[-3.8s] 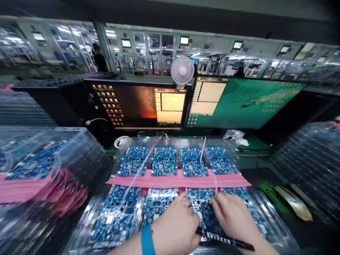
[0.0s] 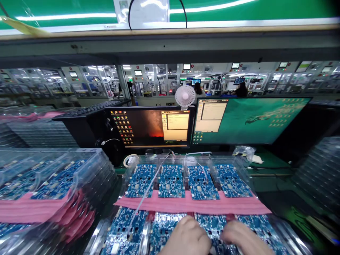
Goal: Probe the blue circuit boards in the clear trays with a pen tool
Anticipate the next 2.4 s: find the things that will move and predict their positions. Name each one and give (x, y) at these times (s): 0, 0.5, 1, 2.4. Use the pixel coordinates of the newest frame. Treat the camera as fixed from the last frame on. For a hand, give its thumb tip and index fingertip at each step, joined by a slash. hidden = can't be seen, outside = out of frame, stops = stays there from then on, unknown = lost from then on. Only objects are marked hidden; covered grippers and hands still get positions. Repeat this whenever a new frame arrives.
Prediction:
left hand: (211, 248)/(204, 245) outside outside outside

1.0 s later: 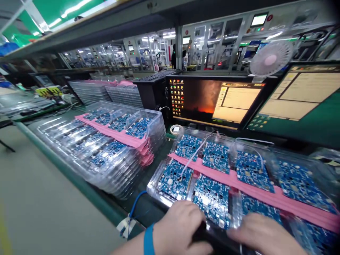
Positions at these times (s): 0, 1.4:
left hand: (212, 245)/(202, 229) (179, 199)/(180, 191)
right hand: (232, 228)/(219, 221) (218, 186)/(212, 192)

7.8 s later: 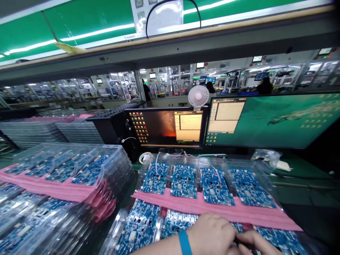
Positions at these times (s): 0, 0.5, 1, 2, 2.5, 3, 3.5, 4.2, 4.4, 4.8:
black marker pen: (245, 246) outside outside (234, 197) (252, 198) (248, 200) (251, 221) (232, 202) (231, 203) (229, 199)
black pen cap: hidden hidden (234, 241) (219, 209) (217, 200) (218, 200) (222, 219) (216, 207) stops
white cable: (214, 169) (214, 169) (214, 169) (214, 169) (214, 169) (214, 169) (214, 169) (216, 167) (216, 166) (223, 163)
left hand: outside/(233, 238) outside/(225, 247) outside/(227, 241) (220, 213)/(216, 213) (218, 203)/(216, 205) (218, 205)/(218, 204) (226, 224)/(234, 229) (216, 211)/(218, 207) stops

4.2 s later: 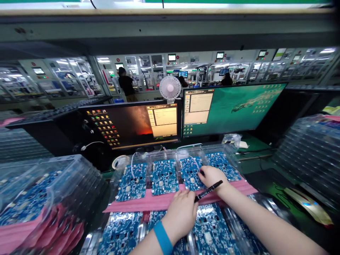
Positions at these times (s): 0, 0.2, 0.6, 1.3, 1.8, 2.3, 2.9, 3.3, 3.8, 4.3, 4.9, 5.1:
black marker pen: (209, 190) (209, 190) (207, 187) (209, 189) (209, 189) (208, 189) (207, 190) (207, 189) (229, 212) (238, 229) (191, 180) (147, 186)
black pen cap: (197, 198) (197, 198) (196, 197) (197, 197) (197, 197) (196, 198) (195, 199) (195, 199) (206, 208) (208, 222) (145, 190) (145, 190)
white cable: (193, 159) (193, 159) (199, 154) (205, 147) (204, 147) (201, 148) (199, 154) stops
left hand: (197, 203)/(198, 198) (197, 203)/(198, 197) (197, 202)/(198, 198) (198, 202)/(198, 198) (198, 201)/(198, 198) (197, 202)/(198, 200) (195, 202)/(197, 199) (196, 203)/(197, 199) (204, 215)/(207, 208) (217, 233)/(202, 226) (150, 202)/(150, 205) (147, 210)/(147, 209)
right hand: (199, 173)/(201, 174) (200, 171)/(202, 174) (202, 167)/(205, 170) (229, 163)/(233, 167) (228, 163)/(231, 167) (226, 166)/(229, 169) (279, 193)/(281, 192) (276, 187)/(277, 187) (220, 221)/(215, 207) (219, 234)/(204, 219) (179, 178)/(175, 180) (140, 188)/(139, 191)

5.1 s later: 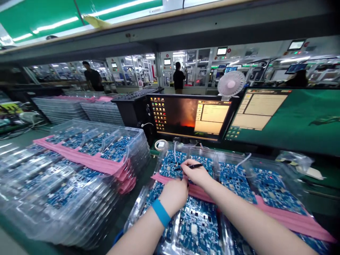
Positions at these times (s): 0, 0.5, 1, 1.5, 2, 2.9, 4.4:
black marker pen: (190, 167) (180, 168) (209, 167) (223, 177) (223, 199) (215, 198) (211, 213)
black pen cap: (187, 170) (186, 171) (185, 171) (190, 178) (200, 196) (198, 188) (200, 202)
white cable: (175, 150) (175, 150) (175, 150) (175, 150) (175, 150) (175, 148) (198, 152)
left hand: (187, 186)/(185, 186) (188, 189)/(186, 190) (189, 184)/(187, 185) (192, 180)/(192, 179) (204, 202)/(210, 203) (176, 162)/(174, 165) (206, 166)/(202, 169)
right hand: (184, 166)/(182, 168) (175, 166)/(174, 170) (201, 162)/(198, 168) (217, 168)/(211, 175) (213, 187)/(199, 185) (206, 190)/(198, 191) (204, 210)/(197, 205)

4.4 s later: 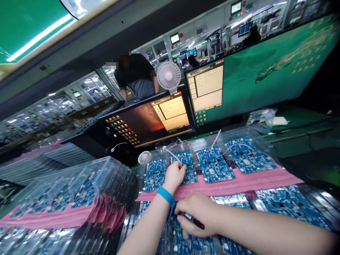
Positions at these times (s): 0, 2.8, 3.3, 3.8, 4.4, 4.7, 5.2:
black marker pen: (190, 219) hidden hidden (312, 187) (276, 159) (273, 160) (307, 194)
black pen cap: (178, 212) hidden hidden hidden (245, 202) (246, 202) (232, 187)
left hand: (183, 166)/(181, 170) (257, 224)/(239, 185) (244, 218)/(236, 216) (251, 219)/(237, 206) (250, 209)/(243, 208) (250, 209)/(243, 208) (235, 191)/(236, 188)

